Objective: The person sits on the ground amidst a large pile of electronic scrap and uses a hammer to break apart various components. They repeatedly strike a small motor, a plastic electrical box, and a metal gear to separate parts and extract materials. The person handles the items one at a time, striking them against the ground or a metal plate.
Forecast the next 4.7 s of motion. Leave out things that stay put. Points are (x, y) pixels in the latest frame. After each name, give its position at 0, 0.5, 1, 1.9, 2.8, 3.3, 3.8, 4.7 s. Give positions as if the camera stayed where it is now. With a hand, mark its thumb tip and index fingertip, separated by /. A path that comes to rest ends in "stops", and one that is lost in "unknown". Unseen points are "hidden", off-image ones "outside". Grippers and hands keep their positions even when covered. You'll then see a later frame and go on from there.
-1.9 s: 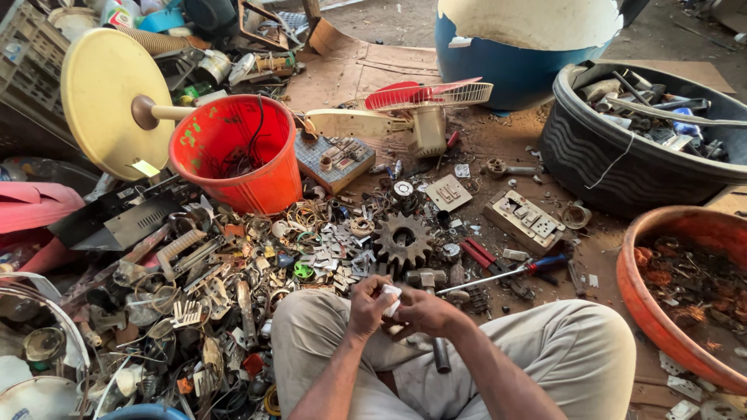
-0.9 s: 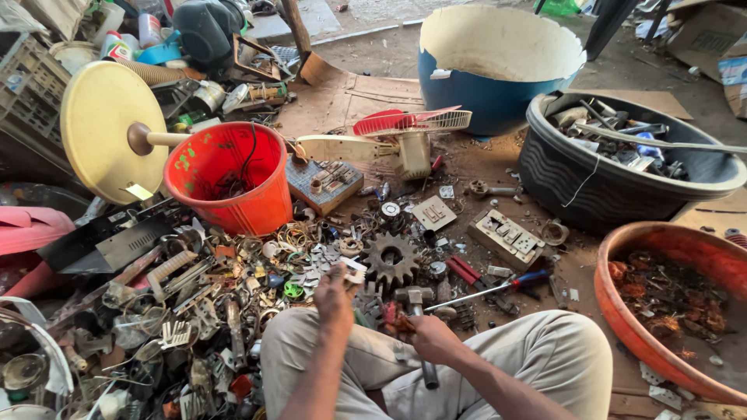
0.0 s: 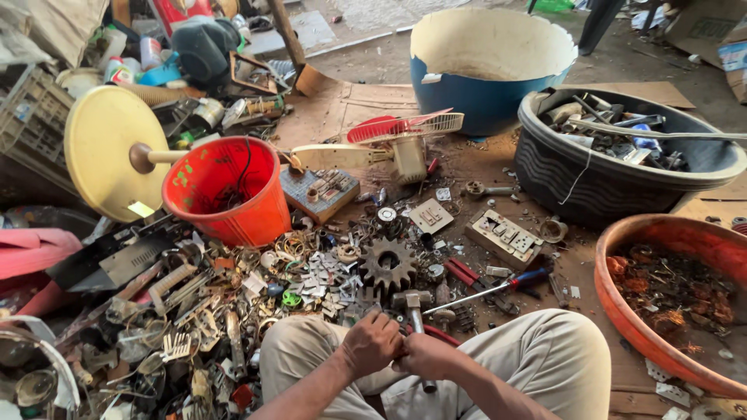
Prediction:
small copper wire coil: (403, 335) (405, 322) (408, 309) hidden hidden hidden hidden hidden
cream rectangular switch box: (504, 238) (504, 238) (504, 238) (504, 238) (504, 238) (504, 238) (504, 238) (392, 256)
left hand: (397, 340)/(390, 337) (427, 352)/(428, 364) (407, 308)/(445, 327) (344, 256)/(345, 257) (342, 241)/(332, 237) (342, 243)/(335, 239) (349, 245)/(343, 242) (372, 275)/(359, 238)
right hand: (395, 366)/(404, 367) (413, 350)/(408, 343) (412, 291)/(414, 279) (451, 267)/(448, 251) (425, 222)/(427, 217) (388, 272)/(393, 264) (437, 240)/(447, 229) (404, 267)/(409, 230)

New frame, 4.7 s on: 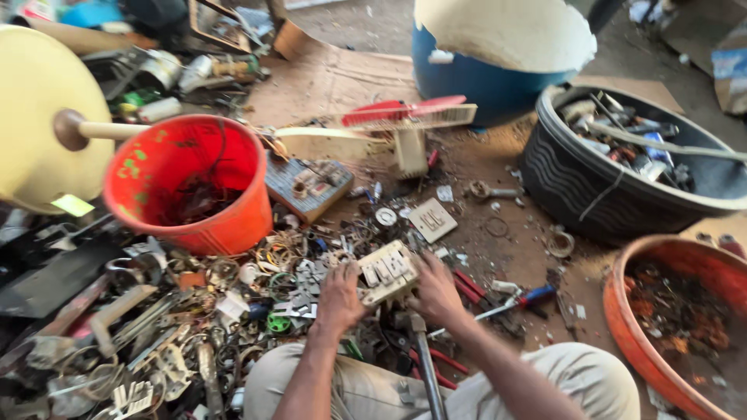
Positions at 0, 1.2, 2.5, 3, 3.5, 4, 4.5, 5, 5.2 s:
metal hammer: (425, 359) (416, 268) (411, 269) (405, 271) (408, 265) (422, 273) (440, 315) (422, 341) (422, 341)
cream rectangular switch box: (386, 273) (382, 271) (378, 273) (377, 273) (377, 268) (383, 269) (389, 258) (403, 279) (415, 269)
left hand: (366, 302)/(351, 255) (367, 307)/(351, 261) (371, 303)/(344, 258) (375, 309)/(345, 259) (373, 307)/(344, 257) (376, 307)/(348, 259) (380, 297)/(355, 251) (390, 313)/(392, 290) (401, 308)/(403, 284)
right hand: (407, 296)/(414, 251) (412, 298)/(426, 271) (410, 292)/(420, 262) (405, 299)/(416, 273) (405, 295)/(414, 267) (419, 291)/(424, 273) (429, 322)/(431, 326) (403, 295)/(415, 289) (413, 293)/(421, 280)

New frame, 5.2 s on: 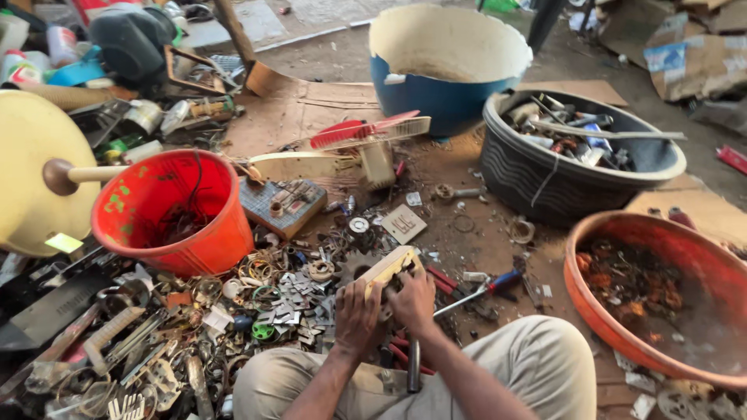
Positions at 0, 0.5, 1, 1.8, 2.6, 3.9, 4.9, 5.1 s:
cream rectangular switch box: (390, 272) (428, 245) (435, 231) (450, 244) (447, 231) (430, 230) stops
white switch inserts: hidden hidden (442, 238) (467, 234) (472, 225) hidden (428, 262) (424, 270)
left hand: (376, 305)/(375, 282) (425, 262)/(430, 236) (413, 252)/(418, 219) (429, 261)/(426, 234) (431, 253)/(419, 221) (412, 272)/(402, 237) (418, 260)/(409, 235) (420, 268)/(401, 234)
right hand: (388, 292)/(395, 280) (444, 254)/(450, 252) (443, 237)/(441, 244) (482, 217)/(480, 225) (483, 211)/(480, 218) (433, 253)/(431, 249) (441, 240)/(440, 246) (434, 256)/(431, 264)

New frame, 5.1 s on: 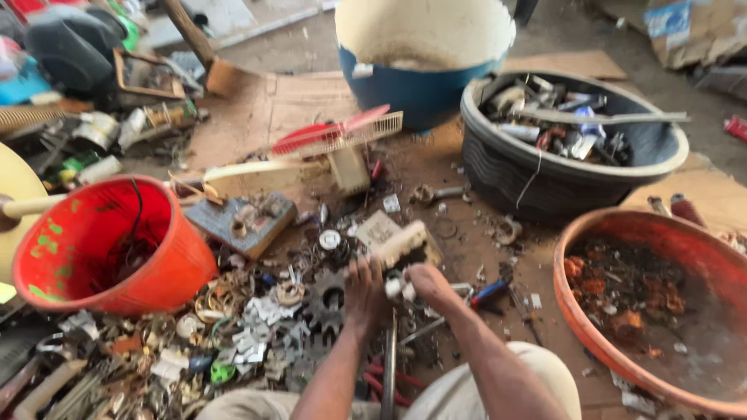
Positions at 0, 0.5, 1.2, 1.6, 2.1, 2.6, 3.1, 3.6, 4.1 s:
cream rectangular switch box: (404, 250) (400, 239) (390, 254) (395, 246) (423, 237) (411, 255) (419, 255) (421, 253) (398, 269)
white switch inserts: (399, 287) (400, 295) (427, 295) hidden hidden hidden hidden hidden hidden
left hand: (393, 289)/(369, 252) (406, 248)/(372, 249) (393, 228)/(370, 243) (359, 224)/(383, 226) (363, 243)/(368, 250) (305, 303)/(308, 300) (309, 307)/(310, 302) (314, 306)/(314, 304) (318, 315)/(322, 316)
right hand: (409, 272)/(407, 279) (399, 275)/(401, 277) (423, 286)/(432, 288) (425, 241)/(407, 253) (428, 249)/(435, 243) (424, 265)/(441, 253) (439, 258)/(456, 253) (444, 253)/(457, 251) (457, 268)/(425, 255)

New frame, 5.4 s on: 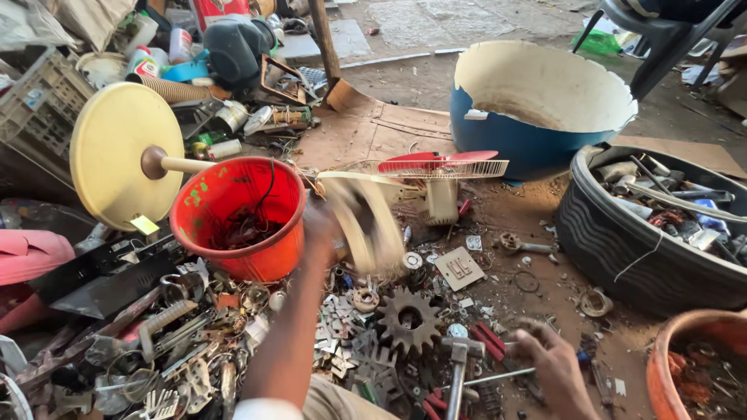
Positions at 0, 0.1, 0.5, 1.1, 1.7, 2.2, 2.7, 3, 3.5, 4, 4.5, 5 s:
metal hammer: (456, 379) (456, 379) (456, 379) (456, 379) (456, 379) (456, 379) (470, 397) (473, 391) (473, 387) (481, 373) (443, 335) (435, 323)
cream rectangular switch box: (364, 222) (298, 110) (261, 100) stops
square switch plate: (459, 268) (459, 268) (459, 268) (459, 268) (468, 261) (428, 301) (409, 325) (413, 321) stops
left hand: (372, 238)/(360, 237) (333, 176)/(327, 179) (402, 302)/(395, 295) (411, 289)/(406, 284) (413, 291)/(407, 288) (410, 307)/(414, 304) (395, 327)/(394, 327) (403, 325)/(398, 327) (404, 323)/(404, 323) (415, 327)/(392, 319) (413, 330)/(394, 319) (414, 334)/(399, 333)
right hand: (522, 333)/(517, 325) (515, 334)/(510, 328) (480, 347)/(480, 340) (518, 314)/(521, 321) (473, 276)/(485, 257) (450, 332)/(443, 322) (470, 371)/(481, 357) (464, 399)/(489, 381) (462, 387)/(478, 375) (470, 380)/(473, 378) (447, 370)/(456, 343) (441, 354)/(452, 327)

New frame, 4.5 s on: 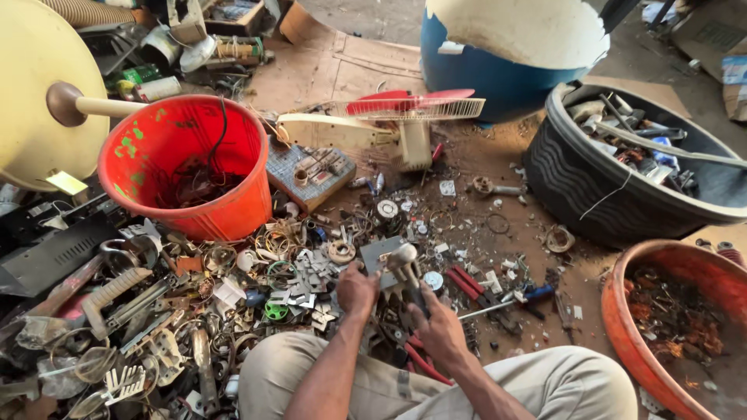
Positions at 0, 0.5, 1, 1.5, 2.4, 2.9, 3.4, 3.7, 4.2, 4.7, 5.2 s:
metal hammer: (410, 278) (402, 266) (398, 265) (424, 276) (439, 309) (439, 309) (439, 309) (439, 309) (439, 309) (455, 327) (473, 308)
square switch plate: (382, 260) (381, 266) (379, 264) (391, 260) (389, 296) (474, 277) (421, 334) (278, 117) hidden hidden hidden
small brass switch contacts: hidden hidden hidden hidden hidden (386, 272) hidden hidden hidden (369, 281) (367, 278)
left hand: (377, 275)/(357, 266) (378, 279)/(364, 279) (375, 277)/(363, 273) (389, 272)/(358, 242) (380, 296)/(375, 256) (368, 280)/(362, 270) (386, 283)/(387, 265) (390, 281)/(391, 268) (377, 271)/(383, 267) (372, 289)/(365, 271) (367, 287)/(361, 272)
right hand: (412, 310)/(421, 283) (407, 295)/(416, 269) (405, 292)/(415, 265) (424, 291)/(424, 279) (413, 292)/(404, 283) (486, 282)/(487, 276) (430, 304)/(423, 305) (382, 180)/(373, 171) (473, 295)/(467, 290) (424, 319)/(441, 315) (440, 302)/(447, 296)

